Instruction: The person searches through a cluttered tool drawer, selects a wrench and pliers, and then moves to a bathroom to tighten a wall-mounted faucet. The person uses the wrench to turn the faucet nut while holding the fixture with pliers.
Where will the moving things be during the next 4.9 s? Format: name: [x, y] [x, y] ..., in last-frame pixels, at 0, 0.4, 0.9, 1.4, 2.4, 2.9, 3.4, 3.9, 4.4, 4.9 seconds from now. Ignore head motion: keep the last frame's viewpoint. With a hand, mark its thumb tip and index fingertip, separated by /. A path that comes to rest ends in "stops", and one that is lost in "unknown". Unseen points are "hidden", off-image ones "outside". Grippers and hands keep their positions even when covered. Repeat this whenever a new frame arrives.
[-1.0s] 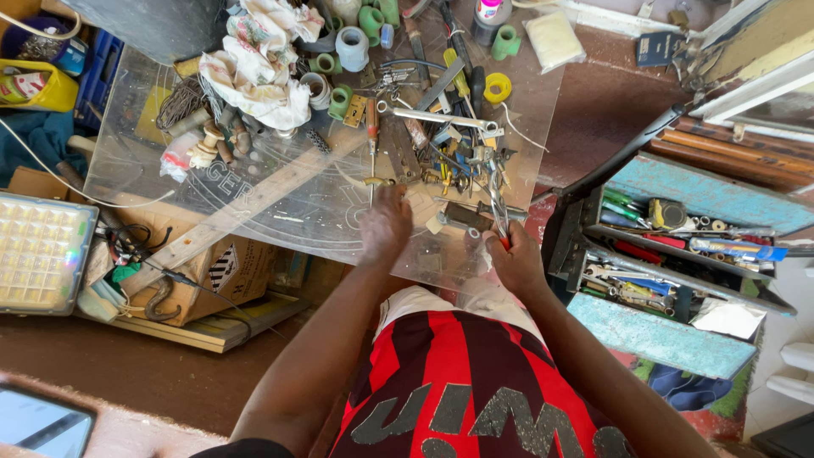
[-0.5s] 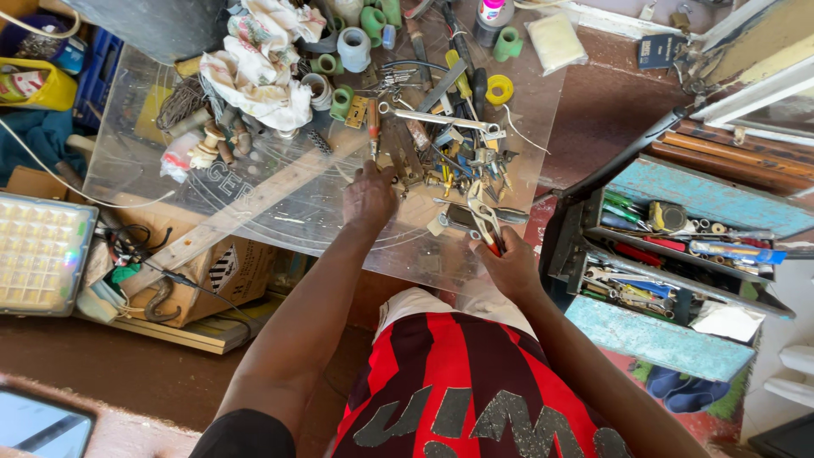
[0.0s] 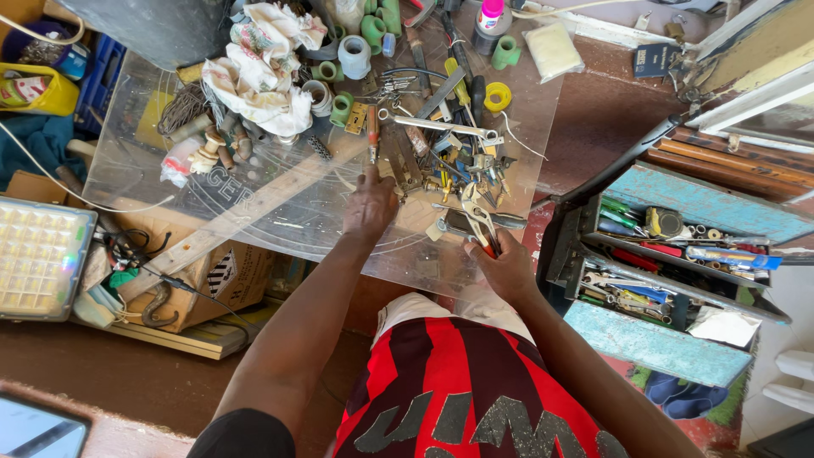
red-handled groove-joint pliers: [480, 223] [427, 191] [405, 182] [373, 163] [668, 249] outside outside outside outside outside
small brass fitting: [392, 191] [357, 191] [347, 190] [353, 191] [353, 191] hidden hidden hidden hidden hidden
left hand: [389, 193]/[389, 187] [351, 199]/[352, 190] [348, 207]/[337, 181] [356, 220]/[345, 195] [673, 220]/[672, 230] outside outside outside outside outside
right hand: [470, 246]/[479, 243] [439, 208]/[450, 191] [422, 197]/[431, 184] [375, 193]/[386, 182] [687, 268]/[652, 268] outside outside outside outside outside

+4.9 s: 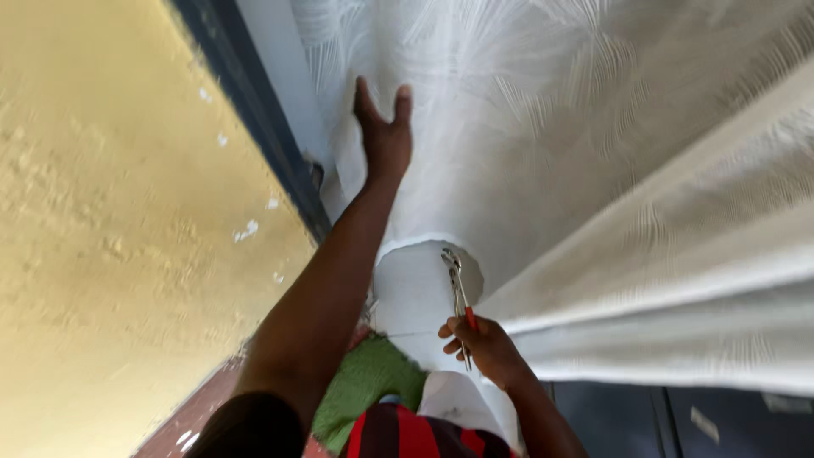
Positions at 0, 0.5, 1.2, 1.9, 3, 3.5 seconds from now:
red-handled groove-joint pliers: [459, 298] [518, 156] outside outside outside outside
white patterned curtain: [547, 178] [534, 120] hidden hidden hidden hidden
left hand: [408, 98]/[364, 84] [596, 155]/[626, 125] outside outside outside outside
right hand: [456, 324]/[445, 335] [520, 177]/[508, 197] outside outside outside outside

